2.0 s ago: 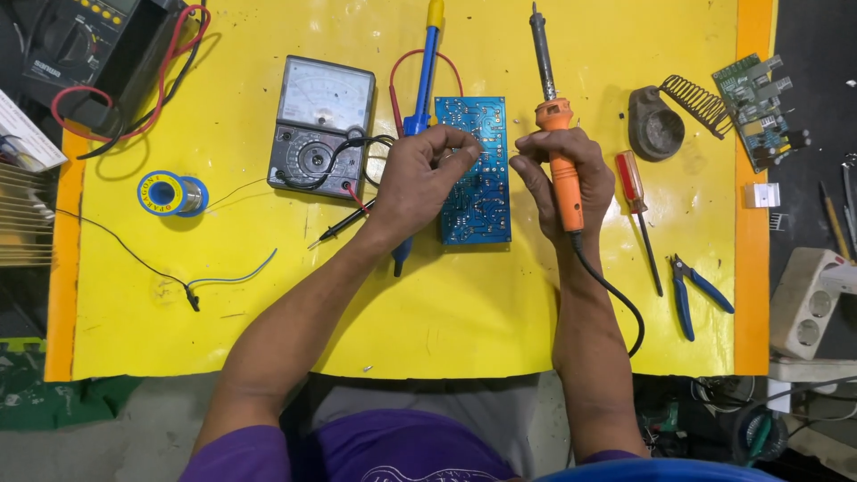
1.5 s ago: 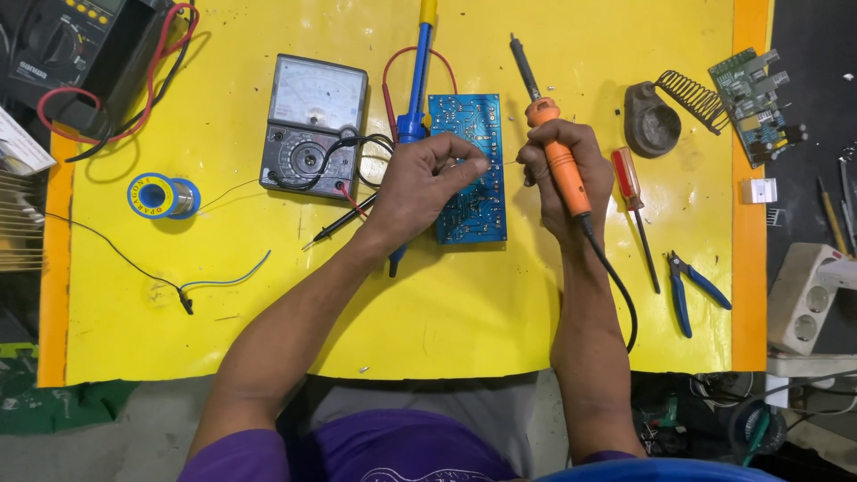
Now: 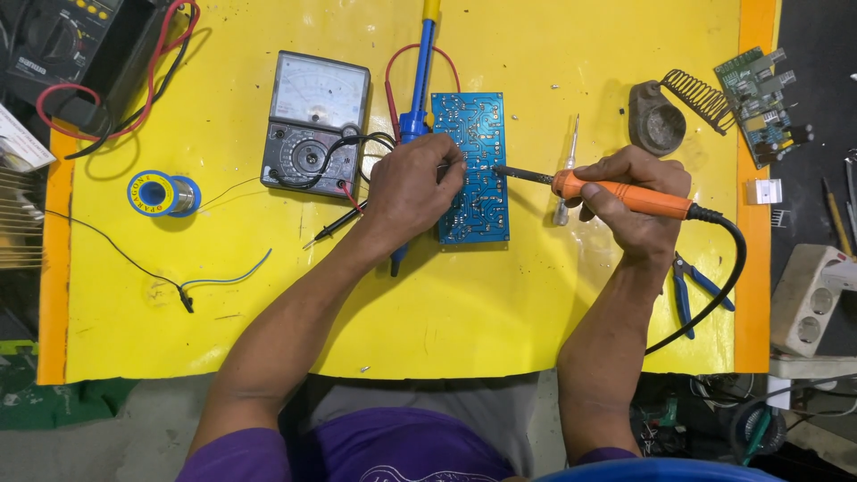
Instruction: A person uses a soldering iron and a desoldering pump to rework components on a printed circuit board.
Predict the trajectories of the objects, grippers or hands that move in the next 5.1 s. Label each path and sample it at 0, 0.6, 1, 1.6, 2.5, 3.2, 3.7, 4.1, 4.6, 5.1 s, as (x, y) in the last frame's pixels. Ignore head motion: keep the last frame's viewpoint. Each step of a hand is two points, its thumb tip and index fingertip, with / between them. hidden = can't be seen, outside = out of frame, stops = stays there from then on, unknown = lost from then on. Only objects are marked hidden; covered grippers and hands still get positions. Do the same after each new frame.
orange soldering iron: (609, 193) (612, 194) (627, 193) (615, 191) (615, 191) (634, 198) (623, 209) stops
left hand: (458, 162)/(457, 162) (456, 159)/(458, 160) (464, 164)/(462, 167) (472, 166)/(469, 166) (468, 164)/(469, 159) (469, 170)/(467, 171) (473, 188)/(472, 187) (474, 188)/(472, 187) (471, 184)/(469, 183) (469, 178)/(466, 180)
right hand: (583, 188)/(579, 173) (589, 185)/(586, 172) (606, 183)/(604, 177) (596, 182)/(591, 173) (593, 185)/(590, 173) (612, 189)/(612, 184) (600, 204)/(597, 195) stops

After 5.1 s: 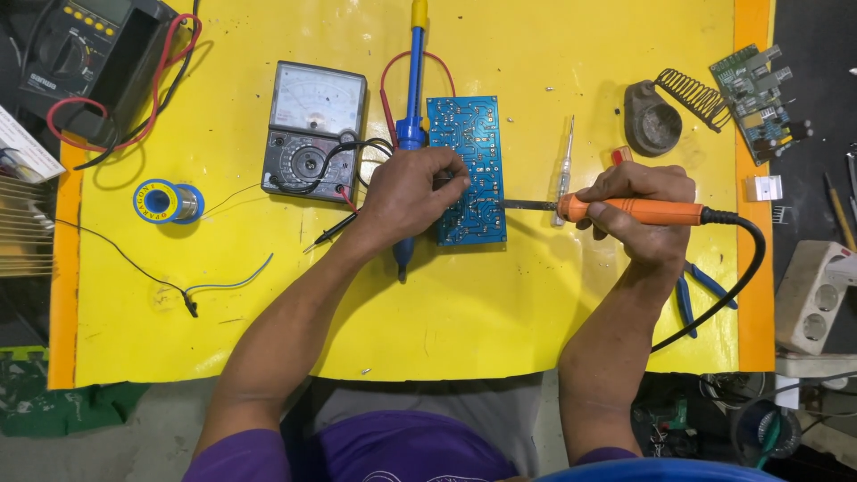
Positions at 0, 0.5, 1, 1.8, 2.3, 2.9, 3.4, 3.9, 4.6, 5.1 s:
orange soldering iron: (615, 209) (572, 160) (546, 159) (550, 158) (602, 136) (545, 133) (536, 137) (516, 143) (509, 143) (502, 156)
blue circuit board: (469, 170) (469, 170) (469, 170) (469, 170) (469, 170) (474, 176) (470, 177) (471, 179) (480, 172) (487, 155)
blue desoldering pump with yellow cap: (411, 135) (411, 135) (411, 135) (411, 135) (411, 135) (412, 123) (414, 125) (416, 128) (424, 122) (412, 132)
left hand: (466, 182)/(463, 184) (491, 183)/(499, 179) (490, 179)/(497, 174) (490, 180)/(498, 170) (468, 158)/(473, 154) (437, 144)/(439, 141) (445, 151)/(446, 150) (451, 158)/(454, 157) (447, 151)/(445, 151) (460, 155)/(465, 156)
right hand: (591, 204)/(586, 196) (548, 174)/(555, 145) (520, 178)/(528, 152) (524, 173)/(534, 149) (589, 134)/(589, 115) (518, 144)/(526, 118) (507, 150)/(512, 118) (492, 160)/(491, 126) (485, 163)/(486, 126) (489, 168)/(481, 146)

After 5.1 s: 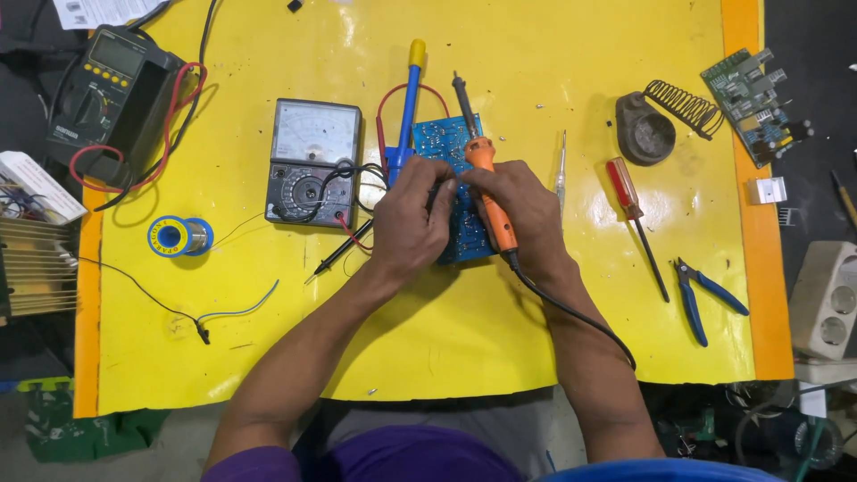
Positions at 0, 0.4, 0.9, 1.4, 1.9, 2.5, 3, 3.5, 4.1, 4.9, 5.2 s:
orange soldering iron: (487, 179) (502, 184) (511, 178) (511, 155) (524, 149) (520, 163) (531, 160) (612, 156) (589, 183) (582, 187) (574, 186)
blue circuit board: (455, 189) (458, 190) (465, 195) (472, 197) (465, 194) (469, 209) stops
left hand: (447, 180)/(452, 181) (464, 183)/(465, 172) (469, 183)/(464, 185) (460, 149)/(451, 151) (457, 144)/(449, 150) (479, 181)/(472, 183) (474, 175)/(474, 177) (459, 148)/(459, 152) (441, 159)/(439, 164) (434, 173)/(440, 173) (435, 174)/(438, 177)
right hand: (476, 191)/(467, 170) (486, 191)/(475, 186) (498, 179)/(492, 182) (487, 170)/(494, 147) (499, 162)/(502, 140) (496, 170)/(503, 158) (510, 164)/(516, 159) (593, 145)/(603, 131) (577, 168)/(576, 172) (570, 173)/(565, 176) (558, 173)/(555, 175)

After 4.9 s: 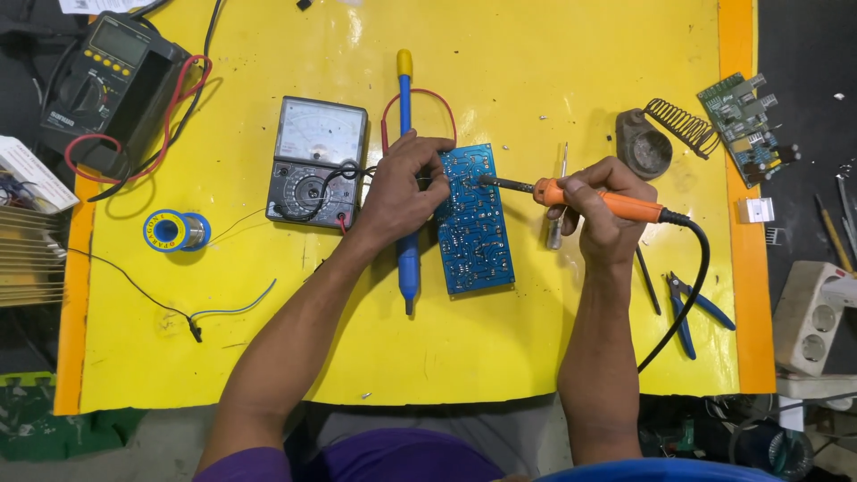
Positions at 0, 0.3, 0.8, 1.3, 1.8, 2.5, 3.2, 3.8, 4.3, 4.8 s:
orange soldering iron: (585, 199) (578, 198) (573, 200) (572, 201) (586, 201) (582, 195) (568, 197) (563, 201) (563, 200) (736, 199)
left hand: (440, 179)/(446, 180) (441, 180)/(443, 183) (442, 182)/(441, 187) (443, 182)/(441, 186) (440, 174)/(441, 181) (443, 168)/(438, 175) (441, 173)/(442, 175) (443, 174)/(447, 169) (445, 174)/(446, 173) (450, 158)/(446, 162)
right hand: (575, 185)/(569, 188) (563, 184)/(559, 187) (559, 184)/(557, 189) (558, 184)/(554, 189) (573, 186)/(569, 189) (567, 178)/(565, 179) (556, 178)/(553, 179) (549, 181)/(548, 183) (550, 181)/(547, 181) (731, 179)/(718, 186)

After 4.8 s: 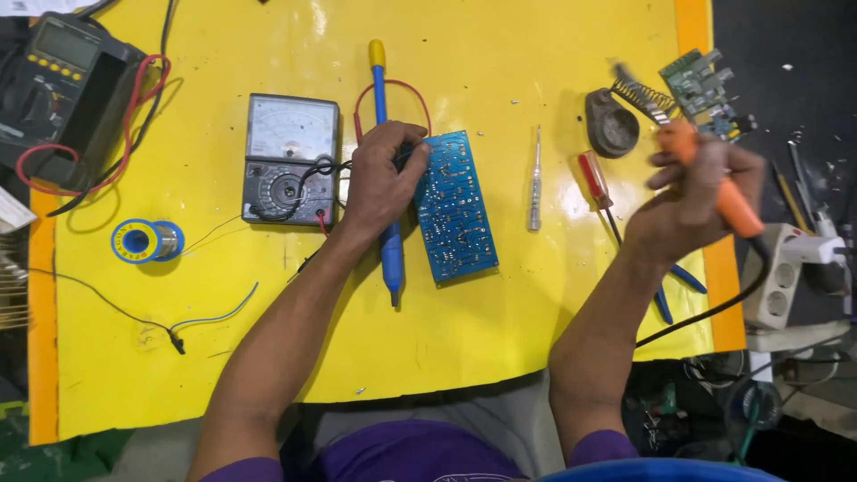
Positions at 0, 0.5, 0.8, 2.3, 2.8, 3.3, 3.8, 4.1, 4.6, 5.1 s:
orange soldering iron: (699, 167) (726, 182) (598, 168) stops
blue circuit board: (454, 206) (448, 208) (448, 209) (447, 212) (433, 188) (443, 177) (458, 176) (446, 174) stops
left hand: (426, 147)/(422, 151) (424, 146)/(418, 153) (423, 151)/(419, 156) (412, 140)/(412, 140) (378, 121)/(383, 125) (392, 131)/(409, 126) (411, 141)/(414, 112) (409, 138)/(410, 119) (422, 166)/(416, 159) (414, 175)/(415, 164)
right hand: (694, 150)/(682, 157) (751, 168)/(739, 178) (639, 134)/(658, 136) (457, 178)/(468, 178) (458, 161)/(454, 168) (482, 154)/(474, 160) (476, 150)/(463, 157) (482, 148)/(467, 152) stops

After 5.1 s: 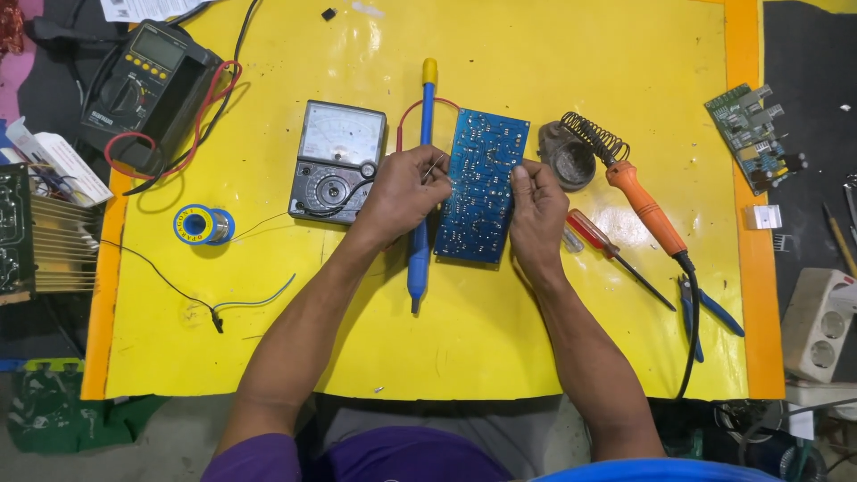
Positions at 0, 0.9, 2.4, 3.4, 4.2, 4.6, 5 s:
blue circuit board: (481, 186) (488, 185) (494, 174) (490, 183) (476, 192) stops
left hand: (450, 185)/(452, 175) (449, 181)/(458, 176) (451, 165)/(459, 168) (453, 184)/(457, 182) (438, 143)/(448, 155) (444, 150)/(451, 151) (457, 178)/(454, 178)
right hand: (521, 166)/(506, 166) (524, 161)/(507, 165) (538, 161)/(520, 156) (536, 164)/(522, 158) (515, 166)/(500, 163) (513, 183)/(517, 165) (489, 190)/(507, 194)

